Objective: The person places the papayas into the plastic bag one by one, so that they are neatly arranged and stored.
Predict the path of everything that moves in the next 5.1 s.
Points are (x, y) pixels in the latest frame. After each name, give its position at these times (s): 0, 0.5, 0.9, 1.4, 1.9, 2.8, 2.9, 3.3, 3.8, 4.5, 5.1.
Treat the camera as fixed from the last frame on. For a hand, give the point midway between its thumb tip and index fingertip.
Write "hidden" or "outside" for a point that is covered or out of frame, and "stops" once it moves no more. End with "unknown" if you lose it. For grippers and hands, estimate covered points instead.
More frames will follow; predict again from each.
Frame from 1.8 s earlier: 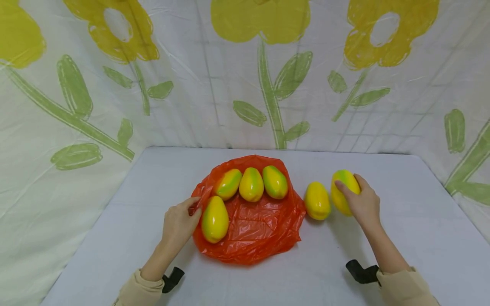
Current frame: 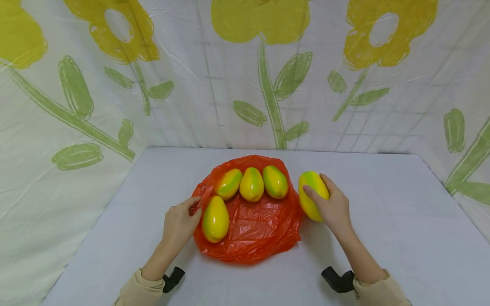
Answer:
yellow papaya with green stripe: (314, 196) (303, 196) (291, 198) (278, 202) (263, 213) (247, 225) (247, 225) (246, 224) (245, 219) stops
right hand: (312, 181) (301, 182) (286, 183) (273, 188) (258, 198) (241, 210) (240, 210) (241, 211) (242, 206) (239, 203) (245, 201)

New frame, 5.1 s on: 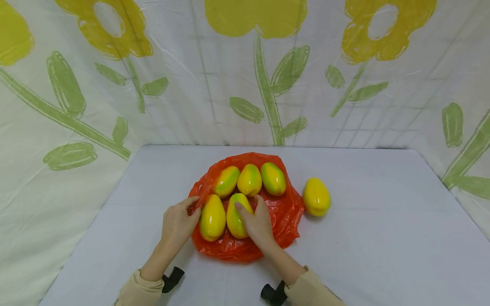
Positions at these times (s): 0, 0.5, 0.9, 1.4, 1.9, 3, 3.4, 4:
right hand: (243, 199) (262, 188) (273, 186) (307, 177) (317, 181) (313, 186) stops

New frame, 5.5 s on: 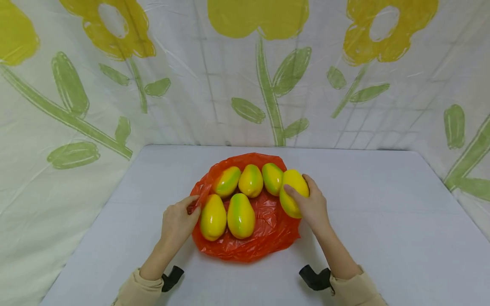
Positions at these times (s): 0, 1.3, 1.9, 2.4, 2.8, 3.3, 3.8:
yellow papaya: (294, 193) (270, 204) (267, 211) stops
right hand: (293, 181) (268, 191) (264, 198) (264, 200) stops

